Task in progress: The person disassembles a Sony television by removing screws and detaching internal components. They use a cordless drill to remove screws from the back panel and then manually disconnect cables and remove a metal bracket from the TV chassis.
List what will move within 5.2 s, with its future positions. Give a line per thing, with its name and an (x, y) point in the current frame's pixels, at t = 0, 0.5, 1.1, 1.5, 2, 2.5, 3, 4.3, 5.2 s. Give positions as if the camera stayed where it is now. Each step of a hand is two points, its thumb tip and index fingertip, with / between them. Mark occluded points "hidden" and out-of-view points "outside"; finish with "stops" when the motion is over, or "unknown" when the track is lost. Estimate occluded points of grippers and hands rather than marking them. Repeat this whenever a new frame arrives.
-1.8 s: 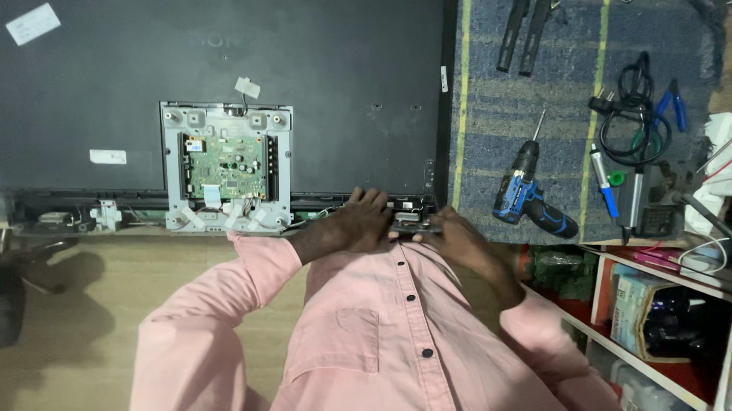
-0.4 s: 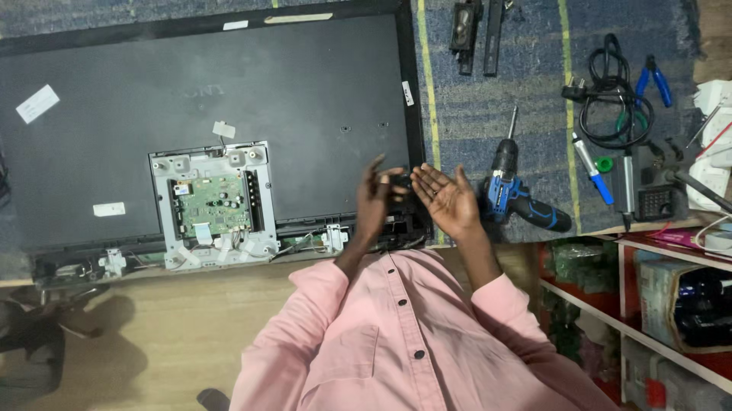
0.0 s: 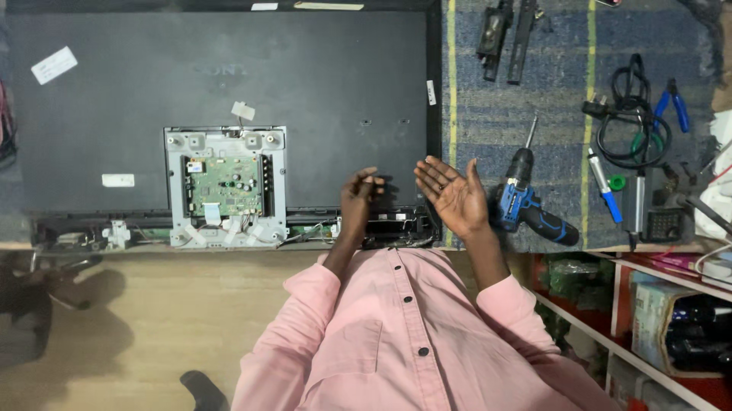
small silver metal bracket: (337, 229) (337, 229) (337, 229) (337, 229) (337, 229) (347, 216) (349, 215) (352, 208) (371, 222)
left hand: (370, 178)/(374, 170) (384, 191)/(394, 190) (390, 209)/(400, 208) (409, 227)/(413, 223) (340, 211)/(339, 210) (351, 215)/(338, 224) (353, 218)/(341, 220) (347, 199)/(339, 206) (353, 195)/(338, 198)
right hand: (475, 159)/(429, 159) (452, 174)/(437, 171) (440, 175)/(431, 176) (421, 187)/(427, 194) (402, 212)/(400, 207) (368, 219)/(372, 209) (366, 220)/(372, 206) (371, 224)/(367, 219) (382, 220)/(382, 217)

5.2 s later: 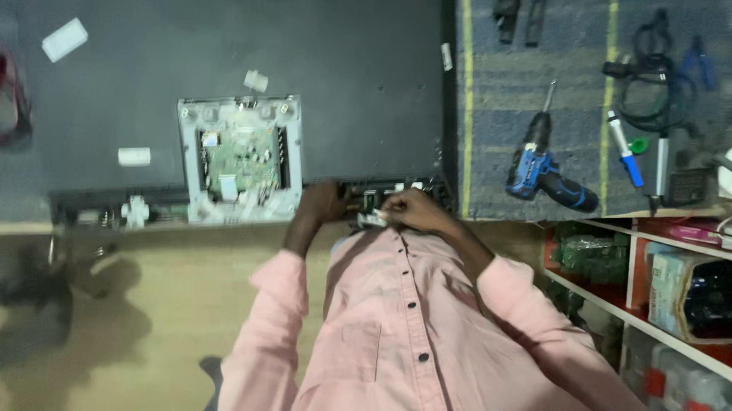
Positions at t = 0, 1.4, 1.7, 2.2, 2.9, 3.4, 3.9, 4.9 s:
small silver metal bracket: (373, 217) (588, 41) (600, 44) stops
small black TV speaker: (510, 9) (510, 9) (510, 9) outside outside stops
long black metal rail: (507, 23) (507, 23) (507, 23) outside outside outside stops
left hand: (355, 189)/(340, 192) (355, 192)/(347, 194) (354, 195)/(347, 200) (357, 195)/(353, 195) (360, 193)/(356, 193) (356, 192)/(351, 195) (354, 193)/(347, 194) (365, 182)/(359, 181)
right hand: (384, 214)/(385, 212) (632, 10)/(627, 10) (524, 21)/(541, 6) outside (490, 10)/(499, 12) (529, 16)/(552, 4) (556, 11)/outside (576, 13)/(573, 0)

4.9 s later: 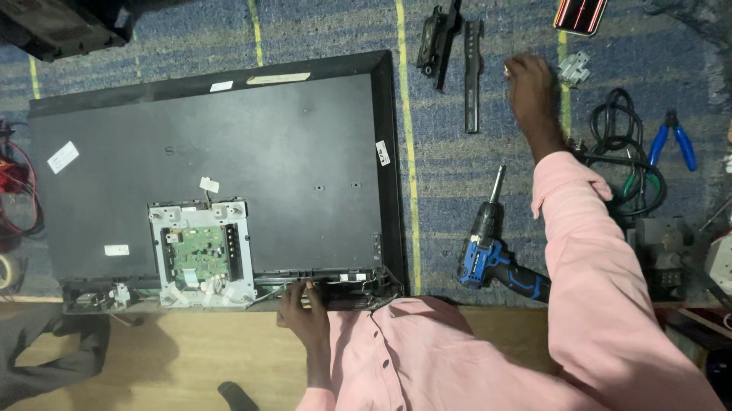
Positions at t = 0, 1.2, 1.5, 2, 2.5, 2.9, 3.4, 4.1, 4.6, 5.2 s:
small silver metal bracket: (574, 69) (574, 69) (574, 69) (574, 69) (574, 69) (574, 69) (574, 69) (574, 69) (594, 52) (595, 88)
small black TV speaker: (430, 41) (455, 24) (445, 22) (486, 21) (535, 25) (543, 23) (546, 11) stops
long black metal rail: (447, 42) outside (474, 3) outside (465, 14) stops
long black metal rail: (472, 76) (472, 76) (472, 76) (472, 76) (472, 76) (472, 76) (490, 40) (492, 62) stops
left hand: (310, 283)/(307, 280) (465, 42)/(440, 36) (452, 33)/(443, 49) (483, 22)/(487, 19) (533, 34)/(524, 25) (533, 44)/(522, 25) (506, 77)/(529, 45) (511, 125)/(526, 92) (521, 121)/(524, 103) (496, 161)/(497, 154)
right hand: (511, 73)/(505, 61) (486, 45)/(486, 49) (447, 63)/(460, 62) (529, 32)/(529, 26) (559, 29)/(560, 10) (578, 24)/outside (566, 66)/(568, 49) (586, 5)/outside (633, 42)/(630, 38) outside

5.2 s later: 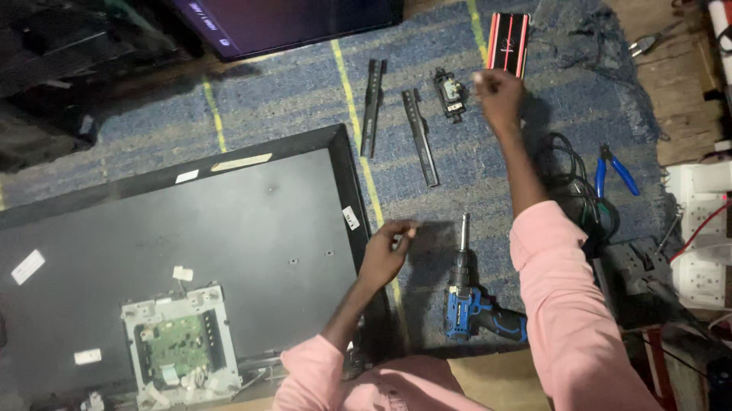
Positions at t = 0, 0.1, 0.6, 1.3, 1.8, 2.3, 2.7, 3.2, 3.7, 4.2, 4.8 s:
blue and black cordless drill: (467, 303) (467, 303) (467, 303) (477, 283) (416, 339) outside outside outside outside outside outside
small silver metal bracket: (494, 163) (491, 175) (470, 246) hidden hidden hidden hidden hidden hidden hidden hidden
left hand: (411, 232)/(414, 224) (390, 249)/(395, 241) (300, 318)/(294, 283) outside/(161, 397) outside/(146, 406) outside outside outside outside (121, 410)/(127, 400) outside/(109, 402)
right hand: (476, 76)/(477, 74) (482, 79)/(482, 79) (329, 318)/(331, 280) (457, 337)/(468, 278) (340, 377)/(351, 345) outside outside outside outside outside outside

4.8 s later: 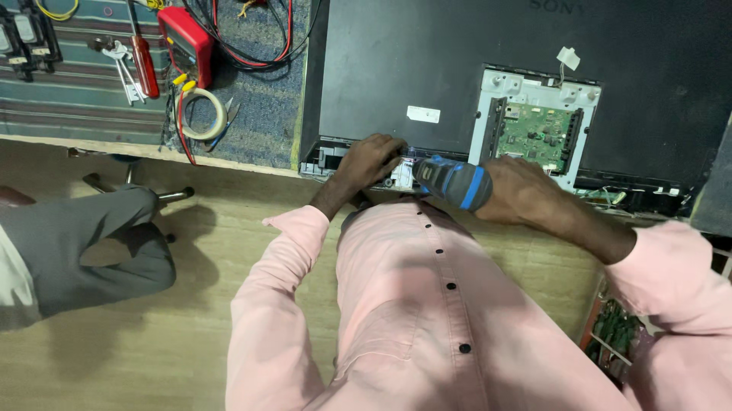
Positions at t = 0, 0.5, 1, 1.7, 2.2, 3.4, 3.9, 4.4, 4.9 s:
blue and black cordless drill: (452, 183) (449, 163) (535, 127) (422, 28) (475, 17) stops
small silver metal bracket: (403, 174) (403, 174) (403, 174) (403, 174) (412, 156) (416, 150) (419, 148) (417, 149) (423, 154)
left hand: (401, 159)/(403, 144) (401, 167)/(406, 154) (375, 130)/(378, 125) (400, 172)/(390, 167) (398, 167)/(392, 163) (398, 167)/(401, 156) (400, 165)/(402, 143) (400, 163)/(397, 135) (399, 166)/(396, 139)
right hand: (472, 210)/(488, 194) (483, 191)/(485, 176) (519, 162)/(530, 136) (430, 58)/(444, 9) (424, 155)/(427, 161) (413, 163)/(424, 163) (412, 156)/(419, 163) (410, 157)/(419, 161) (421, 157)/(428, 171)

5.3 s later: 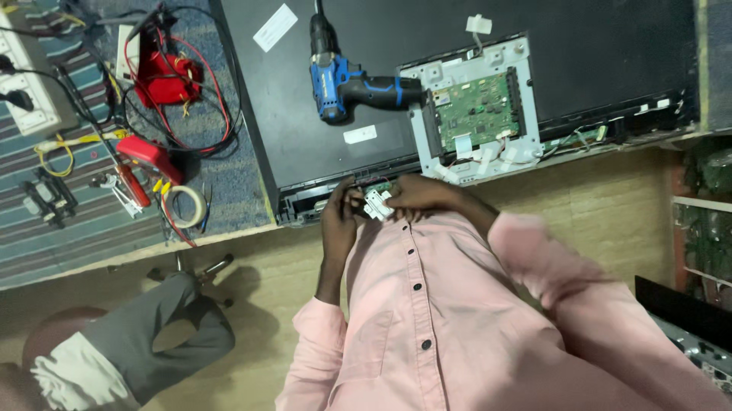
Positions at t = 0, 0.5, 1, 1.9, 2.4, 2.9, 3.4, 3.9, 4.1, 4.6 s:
small silver metal bracket: (379, 204) (430, 173) (702, 18) hidden hidden hidden hidden hidden hidden hidden
left hand: (352, 193)/(353, 173) (410, 168)/(406, 145) (403, 183)/(398, 165) (414, 169)/(411, 152) (369, 170)/(370, 163) (378, 162)/(379, 158) (391, 143)/(409, 142) (327, 173)/(330, 163) (277, 162)/(285, 160) (292, 191)/(286, 171)
right hand: (386, 202)/(396, 212) (435, 183)/(440, 144) outside (494, 146)/(495, 137) outside (611, 24)/(613, 14) (409, 143)/(403, 110) (323, 200)/(313, 165) (297, 200)/(302, 157) (328, 177)/(308, 146)

